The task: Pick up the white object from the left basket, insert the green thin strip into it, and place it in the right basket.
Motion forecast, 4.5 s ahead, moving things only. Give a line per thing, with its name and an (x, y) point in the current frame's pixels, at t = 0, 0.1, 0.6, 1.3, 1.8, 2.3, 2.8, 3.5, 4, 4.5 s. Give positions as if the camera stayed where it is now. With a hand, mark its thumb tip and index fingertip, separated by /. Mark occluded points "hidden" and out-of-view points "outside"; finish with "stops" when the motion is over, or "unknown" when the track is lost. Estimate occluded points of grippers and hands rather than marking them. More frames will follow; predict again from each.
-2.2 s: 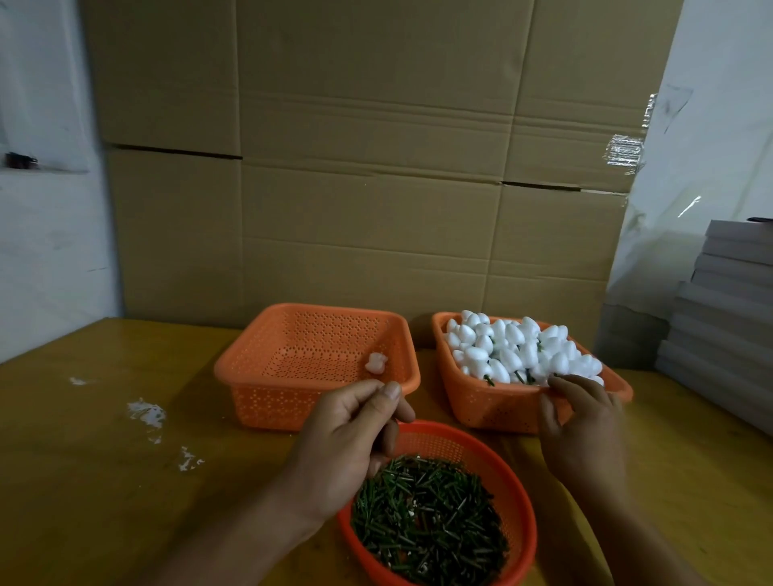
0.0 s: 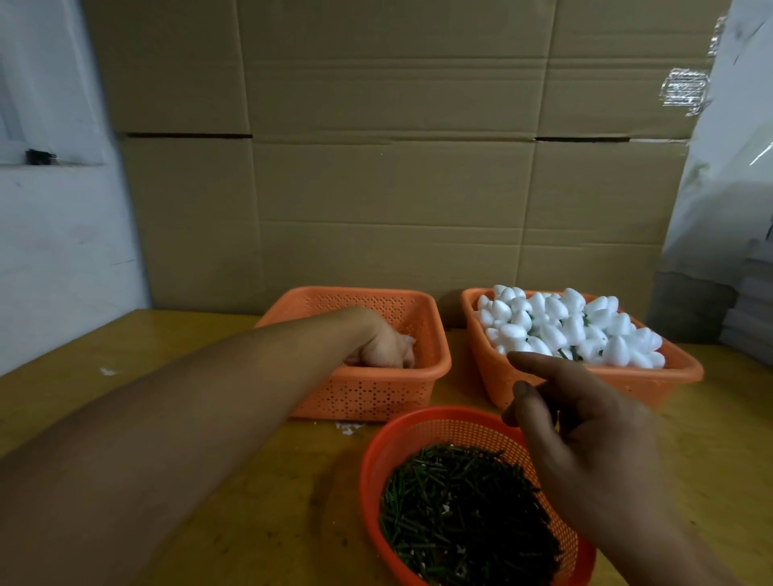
white foam bud: hidden hidden hidden (413, 321) (424, 347) (452, 434) (466, 441) (473, 436) (449, 406) (429, 379)
left hand: (394, 385)/(403, 372) (401, 392)/(415, 366) (394, 358)/(403, 350) (413, 329)/(421, 322) (438, 367)/(445, 335) (456, 447)/(482, 417) (467, 432)/(491, 432) (503, 459)/(500, 429) (454, 395)/(464, 417) (420, 362)/(450, 378)
right hand: (513, 388)/(499, 364) (515, 392)/(499, 365) (515, 393)/(500, 364) (508, 402)/(486, 370) (481, 417)/(469, 392) (435, 521)/(438, 461) (449, 508)/(446, 478) (473, 469)/(471, 469) (473, 400)/(498, 425) (475, 400)/(471, 401)

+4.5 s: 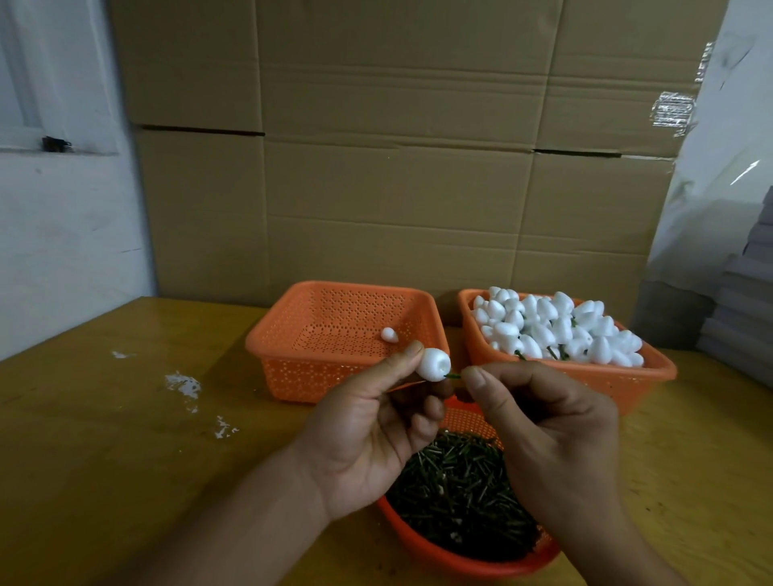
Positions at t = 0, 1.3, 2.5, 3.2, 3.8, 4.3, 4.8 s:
white foam bud: (434, 364) (443, 365) (438, 359) (443, 357) (454, 355) (555, 319) (585, 339)
thin green stem: (454, 376) (458, 376) hidden hidden (459, 380) (556, 342) (600, 352)
left hand: (427, 348)/(452, 364) (444, 361)/(460, 367) (451, 367)/(458, 373) (451, 373)/(466, 368) (469, 394)/(465, 342) (471, 411)/(471, 403) (473, 420)/(473, 412)
right hand: (474, 382)/(471, 382) (463, 388)/(455, 372) (443, 395)/(437, 389) (450, 389)/(441, 387) (454, 389)/(452, 383) (555, 350)/(555, 344) (602, 358)/(598, 348)

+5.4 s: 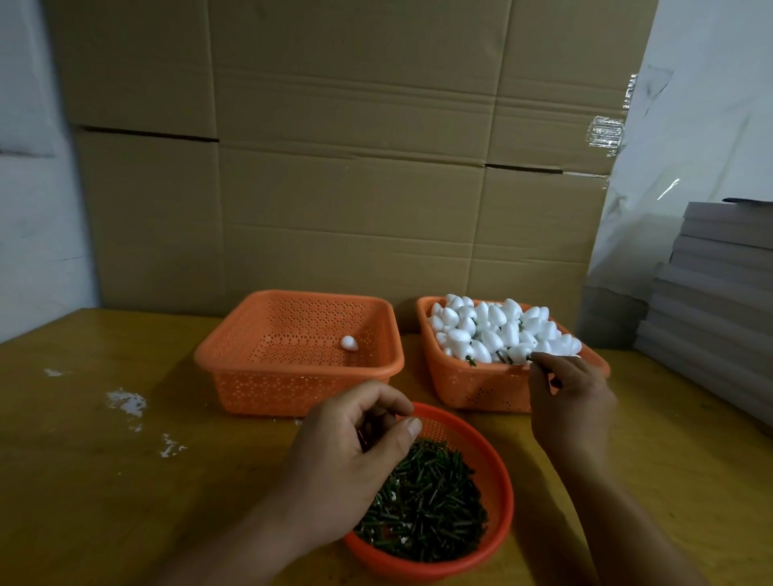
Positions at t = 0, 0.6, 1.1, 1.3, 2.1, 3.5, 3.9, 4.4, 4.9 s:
white foam bud: (349, 343) (349, 343) (349, 343) (349, 343) (357, 340) (400, 305) (394, 353) (400, 424) (396, 430)
left hand: (417, 426)/(419, 422) (382, 393)/(384, 405) (352, 322)/(358, 320) (358, 343)/(356, 322) (353, 345)/(357, 337) (393, 319)/(398, 311) (382, 371)/(402, 334) (430, 448)/(441, 387) (438, 442)/(436, 402)
right hand: (537, 370)/(532, 356) (552, 373)/(556, 336) (497, 366)/(488, 330) (490, 369)/(475, 337) (472, 375)/(458, 345) (457, 383)/(444, 350) (457, 382)/(445, 351) (391, 491)/(402, 449) (406, 498)/(395, 458)

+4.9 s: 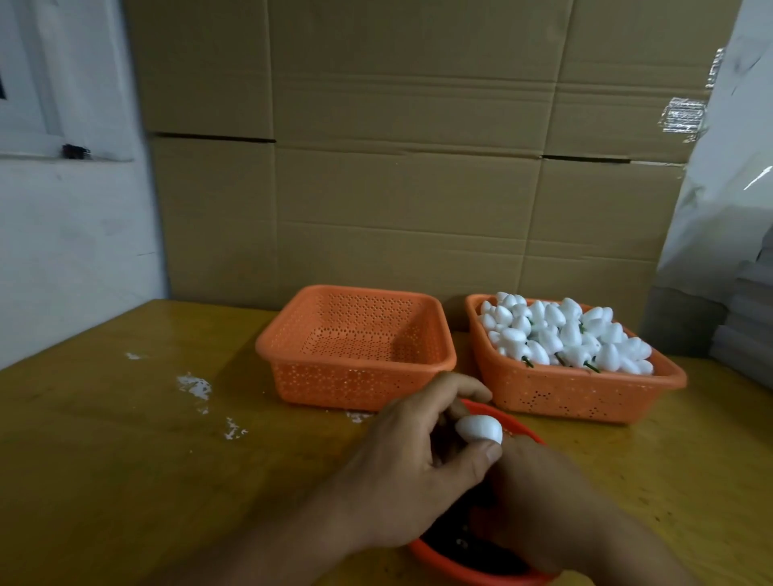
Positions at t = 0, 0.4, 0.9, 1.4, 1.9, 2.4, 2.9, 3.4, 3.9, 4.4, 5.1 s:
white foam bud: (481, 429) (456, 395) (431, 388) (433, 390) (431, 394) (433, 400) (442, 386) (453, 369) (449, 371) (445, 370) (457, 369)
thin green stem: hidden hidden (479, 376) (461, 389) (452, 396) (448, 403) hidden hidden hidden hidden hidden
left hand: (501, 444)/(499, 403) (458, 372)/(464, 404) (424, 348)/(448, 414) (426, 350)/(446, 418) (430, 355)/(434, 421) (436, 358)/(439, 430) (458, 367)/(454, 399) (467, 387)/(473, 379) (469, 385)/(471, 390) (466, 386)/(464, 391) (471, 388)/(477, 380)
right hand: (462, 498)/(449, 457) (467, 438)/(452, 416) (503, 388)/(498, 346) (486, 400)/(488, 375) (464, 404)/(465, 380) (451, 413)/(449, 392) (452, 404)/(451, 403) (452, 401)/(453, 409) (444, 405)/(444, 409) (442, 406)/(439, 415) (450, 399)/(457, 412)

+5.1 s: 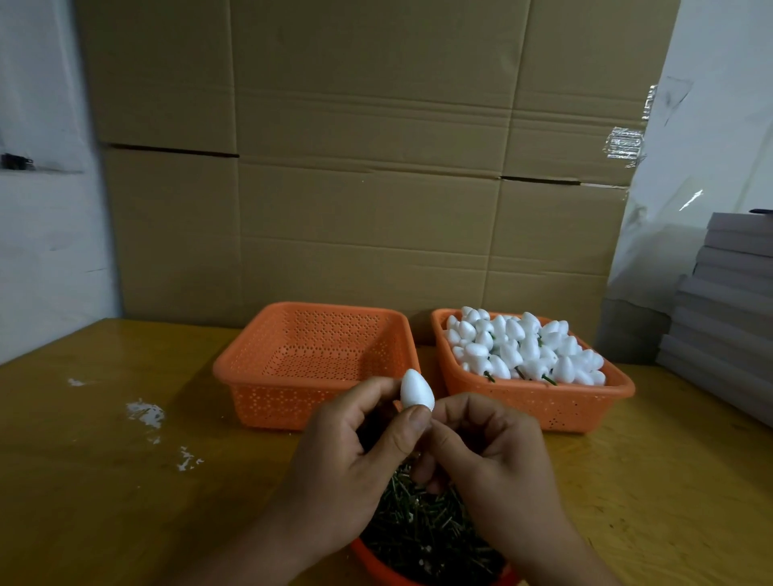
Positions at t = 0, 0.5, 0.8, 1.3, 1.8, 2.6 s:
white foam bud: (417, 390) (524, 347) (556, 350) stops
thin green stem: hidden (524, 368) (562, 366) hidden hidden hidden
left hand: (429, 410)/(436, 401) (419, 413)/(435, 409) (427, 418)/(440, 419) (430, 420)/(442, 422) (432, 423)/(444, 427) (433, 425)/(421, 464)
right hand: (411, 420)/(417, 433) (523, 377)/(528, 371) (559, 373)/(560, 363) (548, 386)/(550, 363) (536, 385)/(550, 362) (547, 387)/(554, 366)

